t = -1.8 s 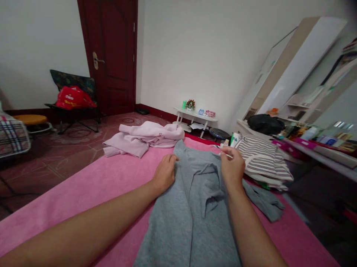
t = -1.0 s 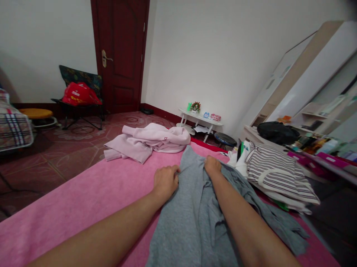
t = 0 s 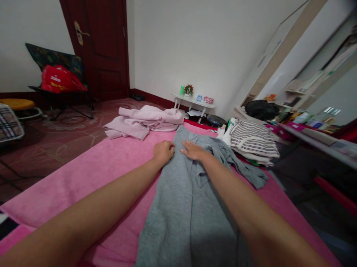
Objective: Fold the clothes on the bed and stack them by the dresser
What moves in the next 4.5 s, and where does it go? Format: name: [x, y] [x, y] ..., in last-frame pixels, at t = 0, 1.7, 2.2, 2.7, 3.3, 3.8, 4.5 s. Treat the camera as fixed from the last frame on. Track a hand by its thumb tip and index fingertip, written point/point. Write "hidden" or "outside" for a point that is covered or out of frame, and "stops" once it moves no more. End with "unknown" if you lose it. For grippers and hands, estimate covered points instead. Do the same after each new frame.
gray long-sleeve shirt: [190, 185] [196, 191] [197, 190] [197, 192] [191, 190] [194, 190] [195, 195]
left hand: [173, 148]/[174, 146] [184, 157]/[188, 152] [184, 157]/[188, 152] [183, 153]/[186, 148] [178, 150]/[180, 142] [178, 152]/[181, 145] [178, 154]/[181, 145]
right hand: [181, 150]/[183, 143] [216, 172]/[218, 167] [233, 155]/[232, 155] [234, 133]/[232, 134] [192, 218]/[194, 188] [207, 201]/[209, 195] outside

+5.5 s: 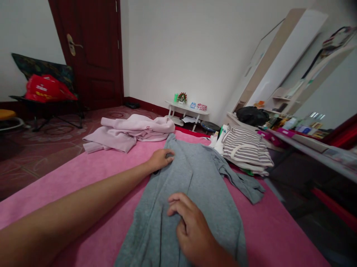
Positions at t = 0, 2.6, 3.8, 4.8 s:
gray long-sleeve shirt: [189, 191] [188, 201] [184, 204] [176, 188]
left hand: [172, 159]/[175, 155] [186, 195]/[192, 182] [183, 143]/[180, 144] [151, 147]/[152, 146]

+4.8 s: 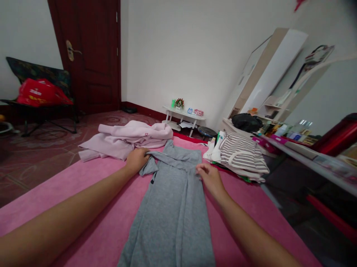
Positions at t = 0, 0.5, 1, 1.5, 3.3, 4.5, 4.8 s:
gray long-sleeve shirt: [174, 197] [173, 196] [172, 204] [169, 231] [171, 220] [182, 196] [175, 200]
left hand: [148, 154]/[150, 153] [148, 148]/[148, 151] [168, 170]/[169, 170] [182, 191]/[182, 186] [179, 188]/[184, 188] [177, 170]/[182, 167] [175, 171]/[181, 168]
right hand: [197, 168]/[195, 168] [184, 163]/[184, 157] [188, 163]/[187, 156] [192, 195]/[189, 179] outside [196, 153]/[196, 150] [181, 162]/[185, 156]

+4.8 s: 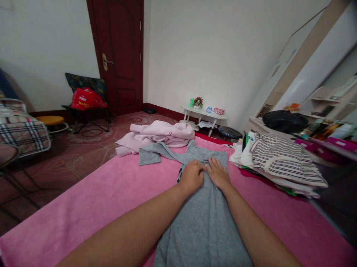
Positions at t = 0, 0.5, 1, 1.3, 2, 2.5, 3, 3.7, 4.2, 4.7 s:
gray long-sleeve shirt: [202, 204] [197, 202] [207, 203] [211, 205] [206, 210] [202, 201] [206, 208] [206, 209] [210, 209] [216, 208]
left hand: [202, 173]/[208, 170] [150, 153]/[150, 146] [208, 256]/[233, 259] outside/[244, 259] [206, 188]/[202, 198] [247, 253]/outside outside outside [244, 250]/[250, 247] [222, 220]/[216, 217]
right hand: [206, 164]/[209, 157] [207, 165]/[209, 159] [217, 163]/[214, 159] [221, 164]/[215, 162] [221, 164]/[219, 171] [224, 165]/[220, 167] stops

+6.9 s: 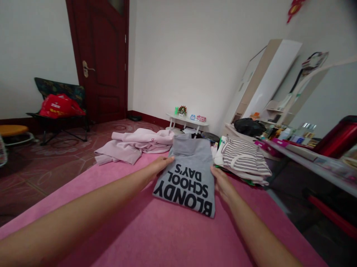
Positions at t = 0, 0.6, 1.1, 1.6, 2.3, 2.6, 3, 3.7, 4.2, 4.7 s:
gray long-sleeve shirt: [189, 174] [180, 211] [180, 217] [182, 204] [183, 193] [206, 123] [191, 190] [188, 190] [189, 189] [190, 194]
right hand: [209, 168]/[207, 168] [209, 239]/[201, 210] [200, 198]/[200, 188] [203, 180]/[200, 173] [202, 161]/[204, 160] [226, 126]/[233, 117] [226, 211]/[209, 203] [197, 188]/[191, 182] [204, 191]/[200, 186] [213, 200]/[206, 199]

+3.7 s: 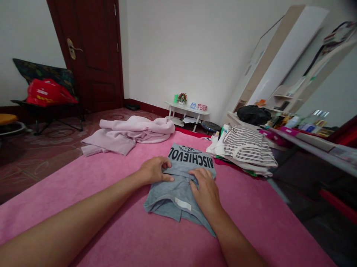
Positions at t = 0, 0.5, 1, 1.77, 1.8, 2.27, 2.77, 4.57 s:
gray long-sleeve shirt: [185, 182] [186, 182] [187, 186] [187, 186] [187, 187] [200, 189] [199, 178] [242, 145]
left hand: [172, 178]/[170, 167] [160, 169]/[168, 169] [157, 177]/[164, 179] [172, 168]/[156, 172] [173, 170]/[157, 174] [191, 180]/[190, 172] [206, 207]/[214, 208] [184, 181]/[191, 181]
right hand: [194, 180]/[188, 174] [202, 183]/[198, 178] [211, 193]/[205, 192] [206, 173]/[214, 181] [206, 174]/[213, 181] [205, 169]/[211, 156] [197, 172]/[196, 172] [242, 137]/[247, 135]

